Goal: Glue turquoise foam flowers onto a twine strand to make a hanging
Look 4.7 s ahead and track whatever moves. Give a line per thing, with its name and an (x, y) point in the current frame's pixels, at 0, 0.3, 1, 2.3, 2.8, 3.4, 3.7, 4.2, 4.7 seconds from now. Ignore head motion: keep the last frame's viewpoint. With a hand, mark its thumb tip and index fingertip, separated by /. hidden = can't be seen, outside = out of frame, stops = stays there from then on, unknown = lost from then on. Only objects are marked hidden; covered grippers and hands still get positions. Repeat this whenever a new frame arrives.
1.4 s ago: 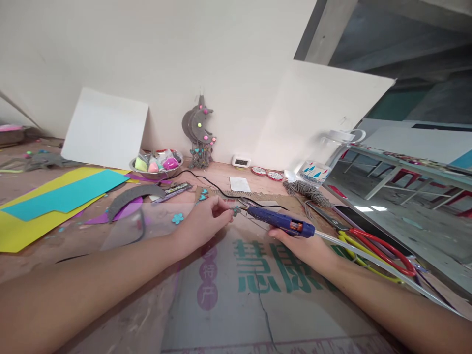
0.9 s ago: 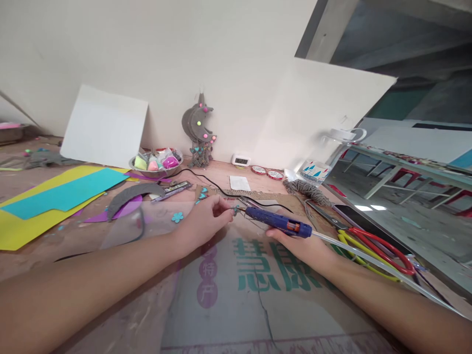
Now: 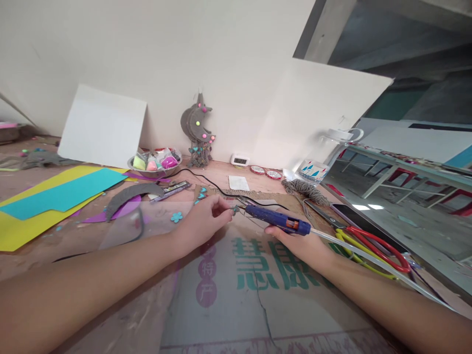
blue hot glue gun: (277, 219) (277, 220) (277, 219) (277, 219) (297, 193) (251, 174) stops
right hand: (266, 227)/(273, 229) (265, 227)/(274, 229) (267, 226)/(270, 227) (266, 227)/(270, 227) (287, 200)/(279, 213) (250, 179)/(256, 182) (253, 181)/(258, 181) (258, 179)/(258, 173) (257, 179)/(258, 176)

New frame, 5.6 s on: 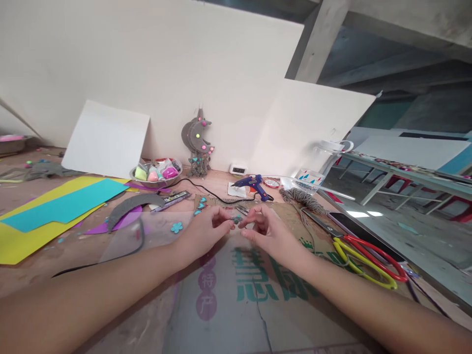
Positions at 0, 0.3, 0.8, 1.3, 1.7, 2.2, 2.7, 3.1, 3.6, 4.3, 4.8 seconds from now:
turquoise foam flower edged with twine: (237, 221) (241, 222) (241, 224) (241, 226) (238, 227) (239, 232) (238, 230) (233, 219) (235, 224) stops
left hand: (233, 222)/(230, 225) (236, 225)/(233, 229) (237, 226)/(236, 229) (236, 229)/(234, 233) (235, 224)/(232, 233) (234, 228)/(233, 239) (234, 226)/(231, 236) (230, 215)/(229, 224) (231, 220)/(229, 229) stops
right hand: (243, 229)/(250, 220) (243, 226)/(242, 231) (245, 227)/(244, 235) (246, 225)/(245, 232) (244, 229)/(243, 233) (248, 227)/(244, 227) (249, 228)/(245, 223) (254, 228)/(249, 222) (262, 209)/(257, 196) (247, 224)/(247, 230) (243, 231)/(239, 231)

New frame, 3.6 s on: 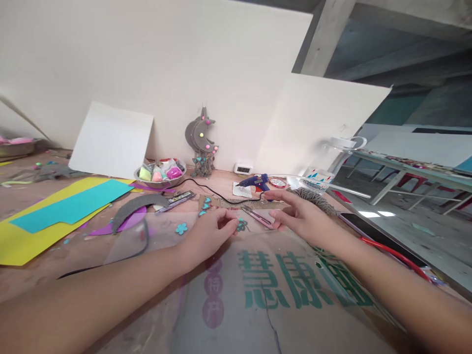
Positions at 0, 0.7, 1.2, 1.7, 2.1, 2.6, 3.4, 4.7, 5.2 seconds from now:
left hand: (237, 221)/(235, 230) (238, 226)/(238, 235) (239, 224)/(236, 234) (240, 227)/(239, 237) (243, 232)/(248, 229) (241, 232)/(242, 234) (239, 228)/(242, 235) (242, 225)/(243, 240) (240, 229)/(241, 238)
right hand: (270, 209)/(264, 196) (254, 226)/(254, 231) (250, 232)/(245, 233) (252, 229)/(255, 242) (252, 227)/(255, 242) (250, 229)/(254, 245) (252, 228)/(243, 219) (249, 228)/(253, 233) (250, 228)/(251, 234)

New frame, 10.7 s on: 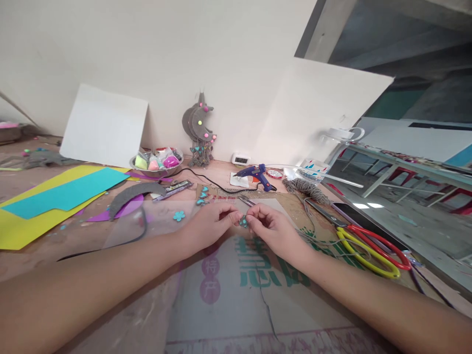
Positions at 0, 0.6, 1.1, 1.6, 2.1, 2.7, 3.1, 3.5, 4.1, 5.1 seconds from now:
blue hot glue gun: (254, 172) (254, 172) (254, 172) (254, 171) (266, 164) (288, 212) (282, 221) stops
turquoise foam flower edged with twine: (243, 221) (242, 218) (245, 222) (243, 215) (241, 214) (239, 213) (238, 213) (238, 212) (239, 214) (237, 210)
left hand: (239, 214)/(239, 227) (236, 217)/(235, 223) (241, 222)/(239, 227) (239, 214)/(238, 221) (238, 212)/(236, 220) (233, 214)/(231, 218) (233, 213)/(231, 218) (233, 213)/(231, 219) (233, 215)/(231, 220) (233, 209)/(230, 214)
right hand: (247, 216)/(249, 223) (251, 220)/(252, 226) (258, 208)/(252, 199) (255, 180)/(259, 175) (259, 174)/(260, 176) (276, 219)/(272, 226) (272, 228)/(275, 231) (271, 228)/(275, 231) (271, 229)/(275, 233) (271, 228)/(268, 226)

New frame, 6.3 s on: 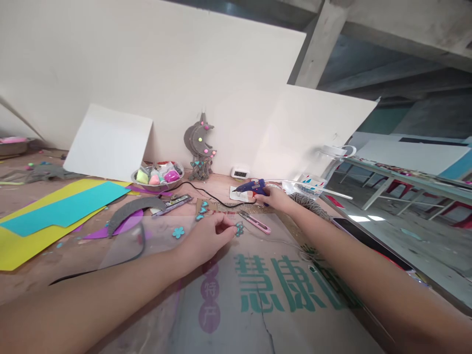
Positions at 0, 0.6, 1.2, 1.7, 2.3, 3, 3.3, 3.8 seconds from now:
right hand: (256, 196)/(259, 193) (255, 219)/(243, 206) (245, 232)/(237, 223) (247, 227)/(236, 225) (243, 230)/(243, 233) (243, 229)/(244, 234) (246, 225)/(247, 238) (244, 230)/(246, 237)

